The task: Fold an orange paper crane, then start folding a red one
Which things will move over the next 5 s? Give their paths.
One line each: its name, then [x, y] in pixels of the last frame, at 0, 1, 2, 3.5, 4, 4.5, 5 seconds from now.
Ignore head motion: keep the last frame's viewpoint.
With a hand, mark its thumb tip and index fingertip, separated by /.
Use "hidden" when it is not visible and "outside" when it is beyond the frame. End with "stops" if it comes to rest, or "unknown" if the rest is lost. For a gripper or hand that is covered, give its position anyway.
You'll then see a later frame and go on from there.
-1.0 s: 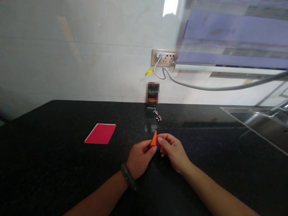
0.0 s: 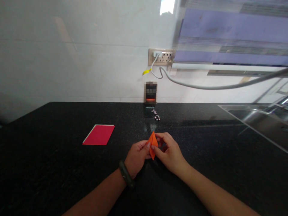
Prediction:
left hand: [154, 143]/[159, 145] [155, 144]/[160, 141] [153, 145]/[160, 142] [153, 146]/[159, 147] [154, 149]/[160, 146] [154, 143]/[158, 144] [149, 140]/[156, 143]
right hand: [155, 145]/[153, 136] [158, 145]/[153, 134] [157, 142]/[154, 138] [158, 141]/[155, 140] [161, 141]/[159, 140] [158, 142]/[156, 140] [160, 140]/[158, 140]

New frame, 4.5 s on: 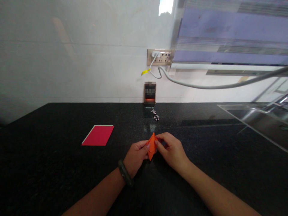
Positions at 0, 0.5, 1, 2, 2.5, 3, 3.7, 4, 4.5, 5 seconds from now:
folded orange origami paper: [152, 146] [151, 145] [151, 144] [149, 144] [151, 144] [155, 149] [152, 147] [151, 146] [154, 151] [154, 155]
left hand: [153, 144]/[158, 144] [149, 140]/[155, 143] [153, 145]/[156, 143] [144, 137]/[153, 137] [147, 138]/[156, 141] [152, 143]/[159, 148] [149, 141]/[156, 142] [149, 140]/[157, 140] [154, 146]/[158, 144] [154, 146]/[159, 147]
right hand: [158, 142]/[155, 140] [159, 140]/[158, 140] [158, 141]/[157, 141] [152, 149]/[145, 147] [154, 149]/[151, 136] [156, 145]/[155, 139] [154, 148]/[152, 136] [153, 157]/[150, 135] [156, 143]/[153, 144] [154, 144]/[147, 146]

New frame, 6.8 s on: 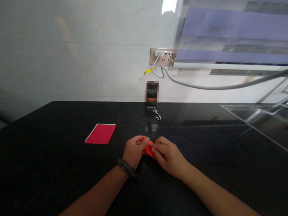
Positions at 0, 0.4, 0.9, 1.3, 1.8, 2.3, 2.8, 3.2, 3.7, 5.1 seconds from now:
folded orange origami paper: [149, 148] [148, 146] [153, 147] [154, 147] [155, 146] [154, 149] [154, 148] [154, 148] [154, 149] [152, 146]
left hand: [150, 138]/[150, 141] [147, 137]/[146, 138] [150, 143]/[150, 142] [154, 145]/[154, 139] [154, 146]/[153, 138] [155, 143]/[157, 141] [156, 146]/[157, 144] [156, 147]/[157, 145] [157, 148]/[157, 145] [152, 143]/[150, 137]
right hand: [154, 148]/[150, 150] [152, 151]/[155, 154] [158, 142]/[155, 144] [157, 142]/[157, 140] [159, 139]/[157, 142] [156, 142]/[154, 145] [158, 140]/[154, 142] [158, 140]/[155, 141] [156, 139]/[155, 143] [158, 136]/[156, 139]

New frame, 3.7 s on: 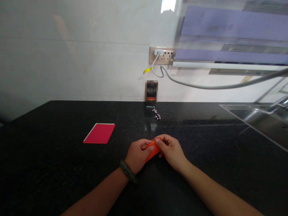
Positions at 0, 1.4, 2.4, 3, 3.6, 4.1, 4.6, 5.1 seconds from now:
left hand: [156, 148]/[156, 145] [152, 143]/[149, 136] [152, 145]/[147, 136] [153, 146]/[151, 144] [152, 141]/[154, 146] [154, 142]/[153, 146] [157, 148]/[154, 146] [155, 148]/[154, 146]
right hand: [155, 139]/[154, 142] [158, 136]/[155, 138] [151, 143]/[152, 145] [152, 144]/[153, 145] [152, 143]/[155, 145] [152, 143]/[156, 146] [154, 144]/[158, 146] [152, 147]/[153, 147]

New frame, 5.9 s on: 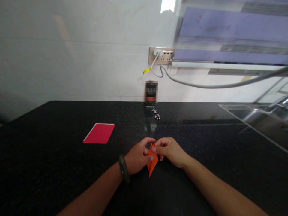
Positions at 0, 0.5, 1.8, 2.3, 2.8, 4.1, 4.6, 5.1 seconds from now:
folded orange origami paper: [152, 159] [152, 159] [150, 149] [149, 145] [147, 143] [147, 143] [144, 144] [148, 146]
left hand: [156, 158]/[156, 143] [157, 158]/[155, 141] [153, 141]/[152, 149] [150, 137]/[151, 147] [140, 131]/[148, 138] [151, 142]/[153, 142] [150, 139]/[150, 145] [152, 141]/[152, 144]
right hand: [152, 149]/[154, 151] [153, 143]/[156, 152] [149, 149]/[156, 157] [148, 149]/[152, 158] [152, 144]/[157, 155] [153, 146]/[151, 148] [153, 147]/[149, 147] [153, 143]/[153, 148]

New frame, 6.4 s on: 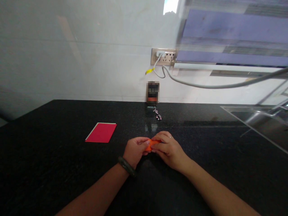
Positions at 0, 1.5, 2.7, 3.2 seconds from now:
folded orange origami paper: [151, 145] [150, 144] [155, 142] [154, 145]
left hand: [150, 141]/[151, 140] [155, 145]/[152, 140] [156, 146]/[158, 138] [154, 144]/[155, 145]
right hand: [154, 149]/[150, 149] [156, 145]/[154, 146] [157, 142]/[158, 137] [157, 143]/[156, 141]

